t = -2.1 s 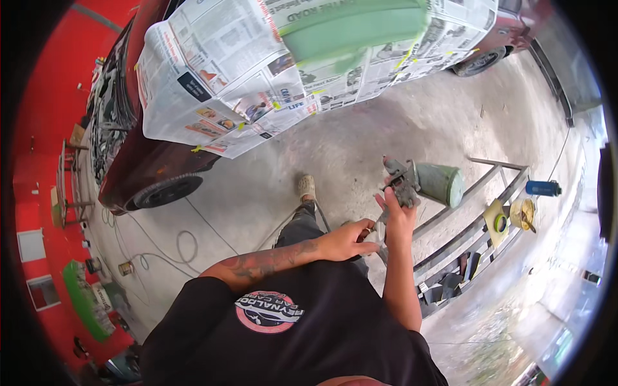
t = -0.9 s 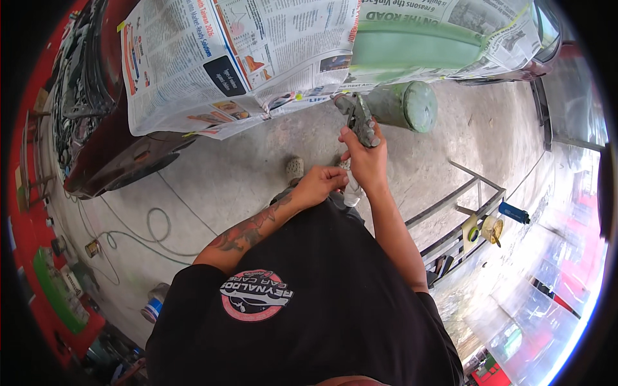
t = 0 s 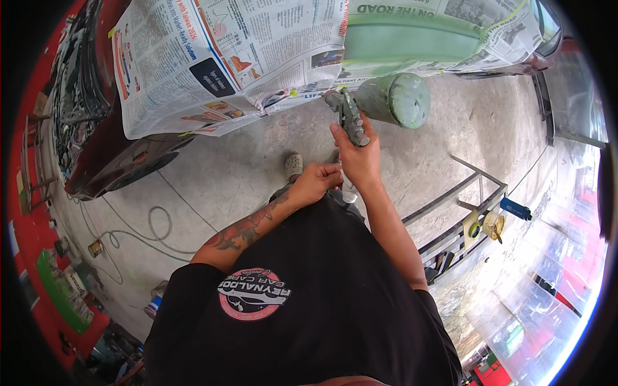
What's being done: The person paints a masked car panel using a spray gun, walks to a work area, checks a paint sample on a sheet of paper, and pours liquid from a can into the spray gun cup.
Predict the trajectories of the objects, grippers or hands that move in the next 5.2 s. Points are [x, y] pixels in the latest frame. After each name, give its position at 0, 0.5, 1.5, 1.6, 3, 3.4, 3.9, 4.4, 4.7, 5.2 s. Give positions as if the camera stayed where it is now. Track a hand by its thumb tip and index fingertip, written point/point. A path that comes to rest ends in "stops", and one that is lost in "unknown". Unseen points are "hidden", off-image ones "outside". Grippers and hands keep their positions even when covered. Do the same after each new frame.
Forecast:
spray gun with green paint cup: [369, 108] [368, 106] [365, 106] [371, 107] [375, 133] [372, 127] [379, 132] [451, 161] [463, 166] [475, 180]
left hand: [344, 176]/[347, 182] [344, 174]/[344, 183] [344, 175]/[346, 181] [346, 174]/[348, 181] [346, 196]/[346, 194] [327, 186]/[330, 181] [329, 182]/[332, 179] [326, 177]/[329, 174] stops
right hand: [333, 127]/[347, 110] [332, 126]/[346, 109] [331, 127]/[344, 108] [335, 127]/[347, 107] [343, 152]/[354, 129] [339, 145]/[351, 123] [346, 151]/[358, 127] [414, 164]/[420, 153] [430, 165]/[433, 159] [436, 181]/[443, 169]

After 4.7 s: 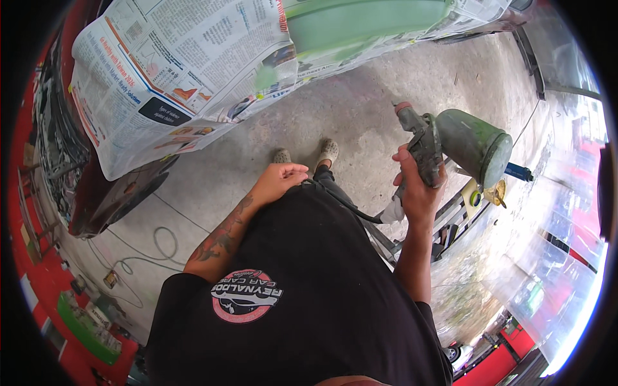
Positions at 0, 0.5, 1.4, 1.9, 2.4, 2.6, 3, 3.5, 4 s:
spray gun with green paint cup: [442, 147] [456, 162] [466, 153] [489, 146] [462, 88] [454, 61] [503, 58] [531, 65] [523, 77]
left hand: [303, 175]/[306, 171] [305, 175]/[307, 170] [296, 172]/[299, 168] [294, 165]/[297, 160] [288, 159]/[291, 156] [286, 158]/[290, 155] [276, 156]/[279, 152] [257, 201]/[260, 202] [322, 254]/[320, 248]
right hand: [404, 151]/[407, 144] [410, 169]/[419, 154] [419, 169]/[426, 149] [443, 150]/[451, 135] [412, 126]/[423, 100] [410, 99]/[417, 86] [474, 68]/[473, 73] [513, 61]/[510, 62] [503, 83]/[500, 81]

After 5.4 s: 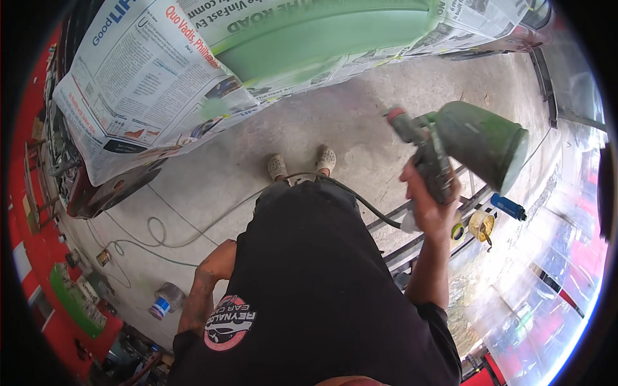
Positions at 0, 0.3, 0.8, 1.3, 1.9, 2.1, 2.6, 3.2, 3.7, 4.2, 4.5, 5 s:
spray gun with green paint cup: [452, 151] [431, 160] [489, 151] [409, 177] [474, 158] [447, 164] [384, 180] [456, 161] [489, 145] [477, 164] [461, 173] [384, 206]
right hand: [407, 168]/[412, 153] [388, 184]/[397, 152] [462, 139]/[464, 138] [375, 198]/[382, 167] [449, 147]/[451, 146] [414, 163]/[418, 158] [356, 198]/[361, 171] [429, 158]/[430, 153] [468, 140]/[466, 135] [456, 160]/[454, 154] [434, 171]/[442, 155] [348, 207]/[358, 190]

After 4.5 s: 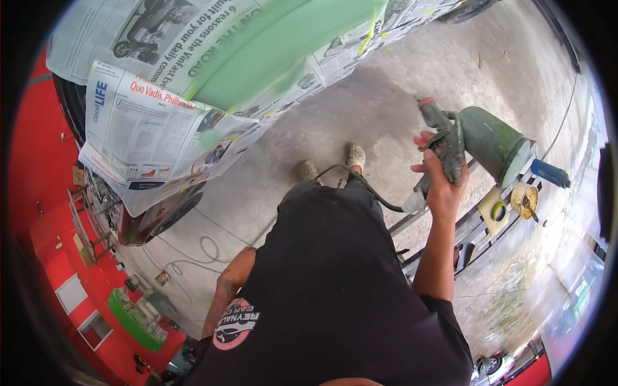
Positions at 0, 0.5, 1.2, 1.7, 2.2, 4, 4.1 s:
spray gun with green paint cup: [464, 145] [369, 201] [322, 250] [326, 264] [322, 270] [284, 267] [280, 264]
left hand: [267, 272]/[267, 263] [235, 260]/[236, 254] [228, 257]/[231, 248] [228, 255]/[232, 246] [230, 253]/[230, 245] [231, 249]/[236, 242] [231, 249]/[236, 242]
right hand: [428, 150]/[437, 129] [334, 206]/[342, 187] [297, 255]/[302, 233] [299, 260]/[307, 242] [296, 259]/[302, 245] [259, 266]/[269, 237] [256, 266]/[264, 237]

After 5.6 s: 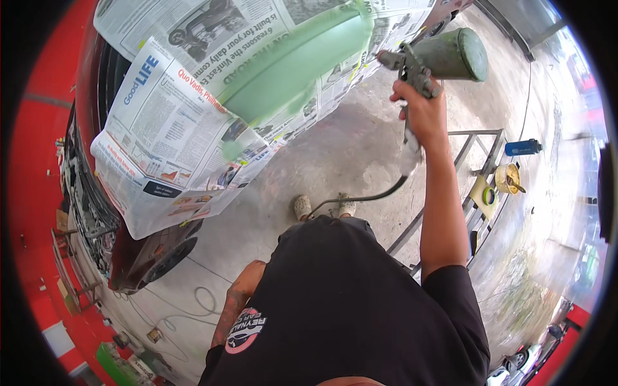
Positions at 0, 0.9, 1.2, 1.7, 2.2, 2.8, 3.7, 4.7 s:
spray gun with green paint cup: [430, 66] [375, 208] [362, 215] [377, 200] [376, 198] [370, 203] [384, 195] [363, 203]
left hand: [273, 280]/[273, 276] [331, 230]/[328, 194] [389, 223]/[404, 186] [387, 214]/[406, 183] [384, 212]/[408, 179] [374, 216]/[397, 184] [383, 208]/[406, 180] [343, 212]/[368, 201]
right hand: [396, 83]/[397, 80] [369, 232]/[367, 218] [365, 237]/[364, 226] [369, 232]/[367, 224] [368, 230]/[365, 220] [365, 229]/[359, 218] [371, 229]/[365, 218] [352, 238]/[344, 226]

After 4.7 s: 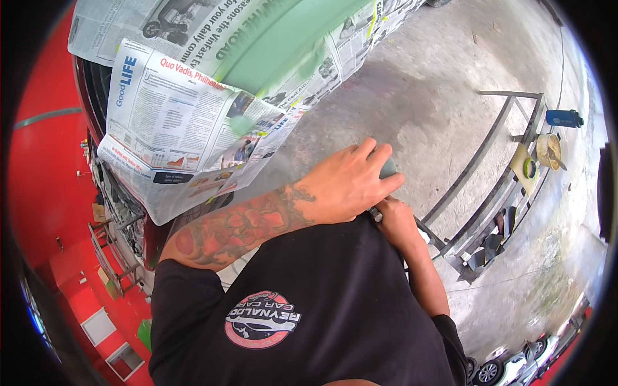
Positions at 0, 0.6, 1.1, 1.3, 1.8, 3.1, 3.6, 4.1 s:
spray gun with green paint cup: [388, 178] [354, 184] [354, 176] [353, 182] [351, 184] [362, 182] [365, 186] [370, 187]
left hand: [362, 191]/[391, 179] [346, 190]/[364, 183] [348, 181]/[362, 170] [348, 186]/[363, 176] [345, 189]/[359, 180] [335, 214]/[329, 199] [340, 217]/[335, 203] [341, 217]/[335, 205]
right hand: [378, 215]/[370, 202] [353, 219]/[352, 210] [357, 201]/[358, 199] [355, 208]/[355, 206] [352, 211]/[351, 208] [363, 191]/[366, 184] [366, 197]/[369, 189] [370, 198]/[372, 189]

